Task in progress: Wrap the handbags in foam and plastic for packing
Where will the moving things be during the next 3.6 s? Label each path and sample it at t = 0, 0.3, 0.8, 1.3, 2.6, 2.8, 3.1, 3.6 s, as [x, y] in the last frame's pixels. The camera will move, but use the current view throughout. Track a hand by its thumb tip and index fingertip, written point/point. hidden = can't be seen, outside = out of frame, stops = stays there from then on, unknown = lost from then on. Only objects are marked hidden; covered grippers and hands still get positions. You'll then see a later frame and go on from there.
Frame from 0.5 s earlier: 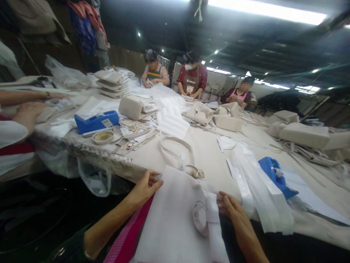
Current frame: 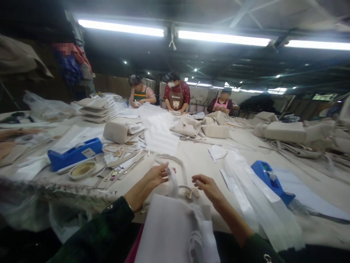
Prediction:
plastic-sleeved bag strap: [173, 167] [180, 165] [187, 140] [177, 146] [160, 179] [165, 178] [172, 172] [181, 164]
left hand: [170, 163]/[171, 167] [186, 162]/[186, 160] [183, 166]/[184, 164] [172, 162]/[169, 162] [164, 158]/[165, 157] [164, 156]/[167, 154] unknown
right hand: [194, 181]/[192, 179] [189, 155]/[182, 167] [195, 129]/[197, 124] [172, 142]/[169, 137] [169, 167]/[164, 172] [160, 195]/[159, 194] unknown

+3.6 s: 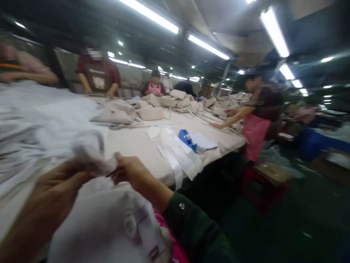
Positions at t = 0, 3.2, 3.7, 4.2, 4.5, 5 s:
plastic-sleeved bag strap: [92, 155] hidden hidden [82, 192] [79, 206] [84, 222]

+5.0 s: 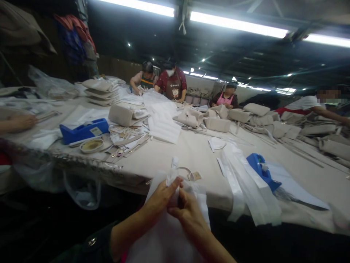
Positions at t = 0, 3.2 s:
beige handbag with foam cover: [167, 230] [168, 246]
plastic-sleeved bag strap: [175, 191] [135, 262]
left hand: [180, 176]/[184, 182] [166, 213]/[170, 209]
right hand: [172, 211]/[166, 199] outside

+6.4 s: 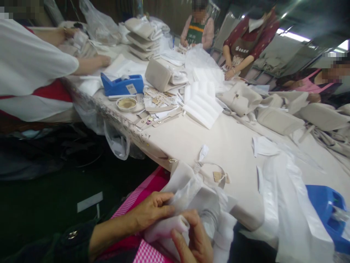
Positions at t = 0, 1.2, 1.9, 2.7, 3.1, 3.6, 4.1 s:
beige handbag with foam cover: [197, 213] hidden [196, 237] [192, 239] [195, 226] [189, 220] [189, 219]
plastic-sleeved bag strap: [168, 228] hidden [172, 202] [173, 211] [174, 205] [169, 206] [169, 203]

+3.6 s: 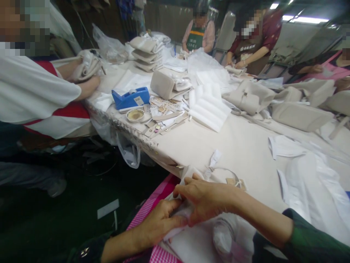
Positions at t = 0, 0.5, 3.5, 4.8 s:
beige handbag with foam cover: [202, 234] [203, 233] [207, 214] [191, 224]
plastic-sleeved bag strap: [180, 218] [181, 215] [183, 211] [175, 208]
narrow paper strip: [282, 186] [282, 186] [255, 138] hidden
right hand: [188, 217]/[176, 201] [189, 220]/[178, 200] [253, 148]/[247, 150] unknown

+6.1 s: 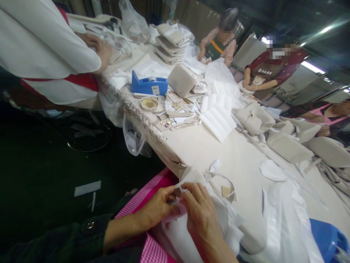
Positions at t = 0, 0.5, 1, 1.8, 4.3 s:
beige handbag with foam cover: [197, 223] [193, 219] [192, 220] [187, 223] [211, 237]
narrow paper strip: [180, 190] [179, 191] [179, 196] [176, 202] hidden
left hand: [187, 211]/[188, 197] [186, 207]/[188, 196] [184, 209]/[184, 200] [185, 203]/[180, 201] [203, 220]/[186, 202]
right hand: [188, 199]/[180, 203] [186, 193]/[182, 200] [184, 195]/[179, 186] [177, 205]/[179, 211] outside

